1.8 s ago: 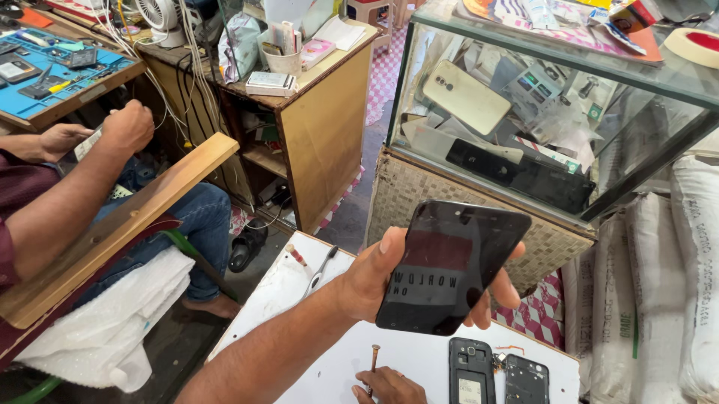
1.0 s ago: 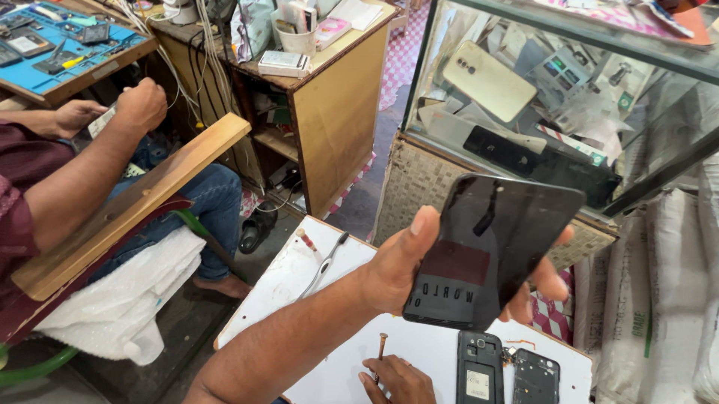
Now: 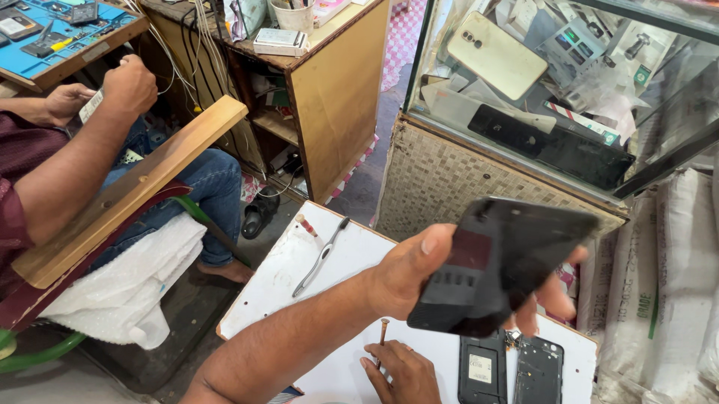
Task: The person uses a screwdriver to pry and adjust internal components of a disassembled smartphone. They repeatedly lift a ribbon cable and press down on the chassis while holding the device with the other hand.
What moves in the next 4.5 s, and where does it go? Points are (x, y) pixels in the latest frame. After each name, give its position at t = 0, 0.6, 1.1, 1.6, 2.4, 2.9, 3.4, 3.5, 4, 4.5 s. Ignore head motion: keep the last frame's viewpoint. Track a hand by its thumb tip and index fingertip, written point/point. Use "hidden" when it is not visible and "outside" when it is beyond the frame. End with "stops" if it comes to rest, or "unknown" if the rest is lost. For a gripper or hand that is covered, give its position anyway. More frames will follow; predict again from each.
smartphone screen and chassis assembly: (500, 266) (342, 290) (409, 297) (432, 291) (423, 291) (424, 291) (423, 290) stops
copper-colored screwdriver: (381, 343) (394, 323) hidden hidden hidden hidden hidden hidden hidden hidden
small yellow sticker: hidden (398, 285) (396, 287) (394, 290) (379, 281) (369, 275) (372, 280) (372, 280) hidden hidden
left hand: (433, 231)/(495, 256) (353, 278)/(344, 258) (369, 287)/(375, 272) (390, 294)/(390, 287) (373, 272)/(372, 269) (362, 278)/(369, 272) (366, 281)/(374, 274) (369, 289)/(374, 275) (368, 287)/(374, 286) (369, 262)/(374, 261)
right hand: (366, 361)/(370, 349) (367, 344)/(379, 326) (416, 323)/(413, 321) (440, 319)/(432, 321) (436, 321)/(426, 320) stops

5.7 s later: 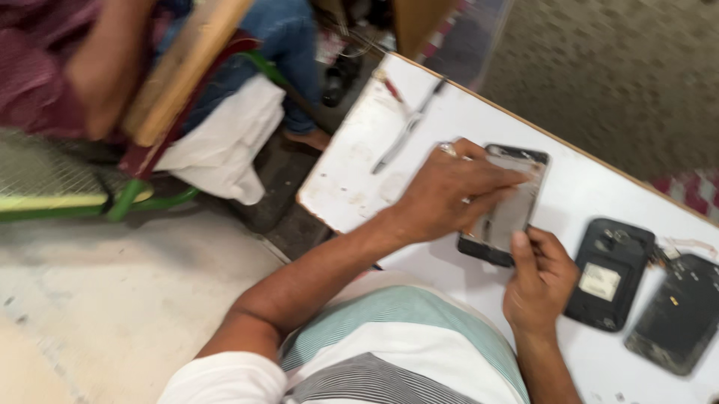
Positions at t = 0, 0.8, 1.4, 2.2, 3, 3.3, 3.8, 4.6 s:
smartphone screen and chassis assembly: (506, 204) (492, 215) (472, 248) (473, 263) (467, 264) (466, 265) (470, 268) (476, 257)
copper-colored screwdriver: hidden hidden (541, 225) (519, 217) (510, 215) (504, 220) (503, 232) (513, 213)
small yellow sticker: hidden hidden (489, 226) hidden hidden (482, 246) (486, 243) (493, 237)
left hand: (510, 199)/(524, 181) (498, 195)/(508, 147) (486, 239)/(502, 199) (478, 256)/(502, 221) (479, 244)/(490, 216) (478, 241)/(488, 220) (479, 237)/(491, 223) (485, 240)/(487, 205)
right hand: (518, 237)/(515, 229) (513, 242)/(511, 235) (522, 236)/(523, 226) (502, 239)/(507, 223) (485, 246)/(488, 222) (475, 250)/(482, 226) (479, 246)/(482, 229) (506, 237)/(493, 222)

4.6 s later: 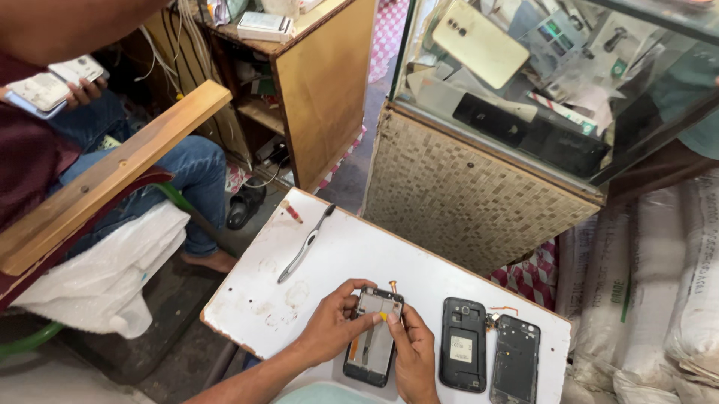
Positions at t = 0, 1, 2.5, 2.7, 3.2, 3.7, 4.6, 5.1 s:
smartphone screen and chassis assembly: (373, 337) (364, 295) (366, 304) (366, 304) (373, 300) (369, 290) (369, 296) (379, 320)
copper-colored screwdriver: (395, 295) hidden (390, 338) (392, 338) (393, 335) (384, 329) (390, 332) (409, 310)
small yellow sticker: (383, 316) (371, 276) hidden hidden (381, 284) (376, 277) (373, 284) hidden
left hand: (377, 319)/(375, 290) (363, 285)/(361, 264) (370, 293)/(371, 287) (369, 294)/(371, 289) (375, 303)/(375, 287) (370, 292)/(371, 274) (367, 294)/(367, 287) (375, 314)/(369, 307)
right hand: (393, 315)/(383, 305) (372, 324)/(365, 313) (370, 332)/(371, 324) (373, 333)/(373, 326) (375, 327)/(373, 321) (366, 323)/(366, 317) (371, 328)/(371, 322) (398, 311)/(399, 305)

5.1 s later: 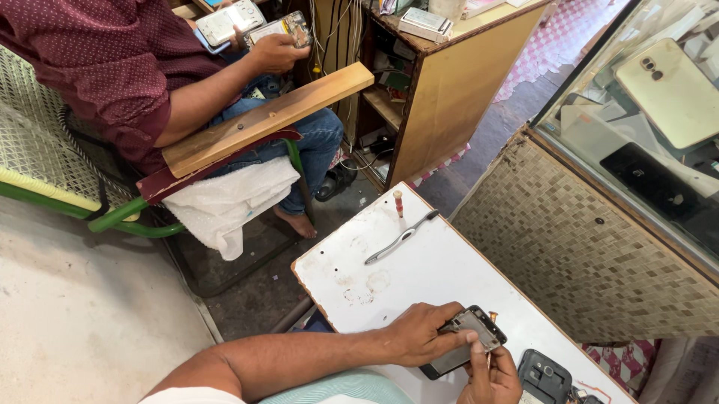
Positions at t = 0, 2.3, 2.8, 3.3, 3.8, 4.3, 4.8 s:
smartphone screen and chassis assembly: (462, 342) (456, 337) (457, 345) (443, 347) (457, 354) (456, 369) (469, 348)
copper-colored screwdriver: (490, 346) (490, 331) (493, 338) (478, 339) (493, 347) (492, 360) (506, 340)
small yellow sticker: hidden (467, 328) (470, 336) (455, 336) (472, 345) (471, 359) (484, 337)
right hand: (478, 342)/(479, 336) (476, 335)/(471, 332) (477, 344)/(471, 342) (463, 344)/(456, 343) (478, 354)/(476, 350) (478, 361)/(477, 358) (491, 345)/(489, 337)

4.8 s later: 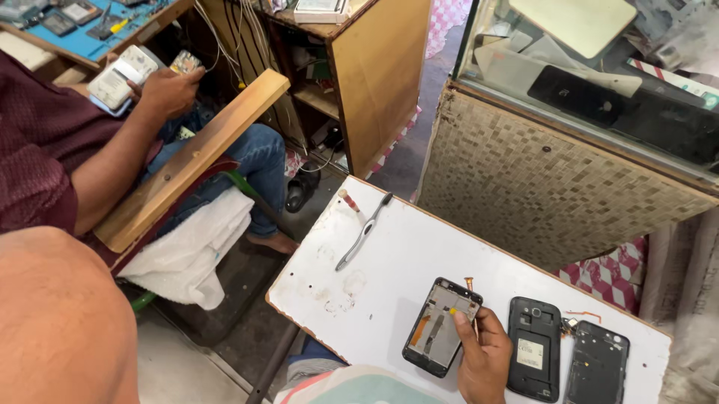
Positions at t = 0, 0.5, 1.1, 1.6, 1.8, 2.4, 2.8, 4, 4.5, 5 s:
copper-colored screwdriver: (473, 306) (474, 319) (470, 313) (468, 320) (466, 320) (479, 315) (480, 316) (472, 313) (464, 318) (473, 336)
left hand: (186, 121)/(169, 89) (234, 197)/(224, 162) (428, 327)/(434, 305) (433, 371)/(433, 328) (434, 357)/(433, 320) (428, 324)/(427, 297) (428, 326)/(430, 310) (426, 323)/(425, 318) (428, 315)/(425, 310) (431, 312)/(438, 306)
right hand: (460, 316)/(458, 308) (462, 325)/(461, 318) (458, 323)/(457, 313) (448, 325)/(451, 317) (447, 324)/(451, 316) (463, 321)/(465, 313) (464, 322)/(467, 312) (458, 321)/(460, 311) (444, 325)/(451, 309) (455, 321)/(460, 305)

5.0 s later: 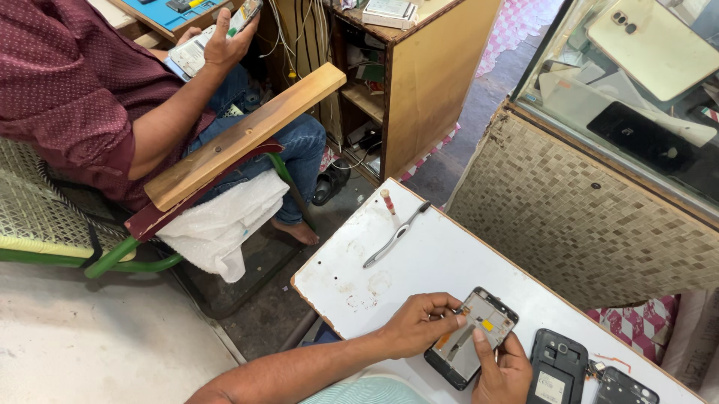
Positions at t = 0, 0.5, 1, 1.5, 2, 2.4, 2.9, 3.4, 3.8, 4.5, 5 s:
smartphone screen and chassis assembly: (472, 338) (456, 316) (452, 303) (462, 305) (459, 307) (456, 315) (455, 323) (457, 321) (456, 321) (458, 343) (455, 349)
copper-colored screwdriver: (495, 350) (501, 337) (469, 328) (456, 321) (452, 310) (449, 312) (449, 317) (459, 312) (500, 325) (505, 313) (480, 312)
small yellow sticker: (486, 324) (466, 298) (461, 285) (471, 288) (469, 292) (469, 300) (470, 310) (472, 311) (469, 313) hidden hidden
left hand: (462, 318)/(468, 313) (445, 302)/(449, 293) (440, 289)/(445, 282) (439, 319)/(451, 277) (441, 323)/(449, 279) (440, 321)/(452, 283) (438, 323)/(454, 289) (448, 312)/(458, 296) (450, 302)/(451, 304) (457, 328)/(451, 331) (456, 335)/(458, 334)
right hand: (480, 332)/(486, 317) (492, 340)/(497, 322) (468, 336)/(469, 316) (457, 334)/(458, 313) (460, 337)/(458, 307) (459, 337)/(455, 308) (460, 341)/(454, 314) (466, 332)/(465, 309) (496, 336)/(498, 319) (473, 332)/(497, 312) (468, 331)/(475, 320)

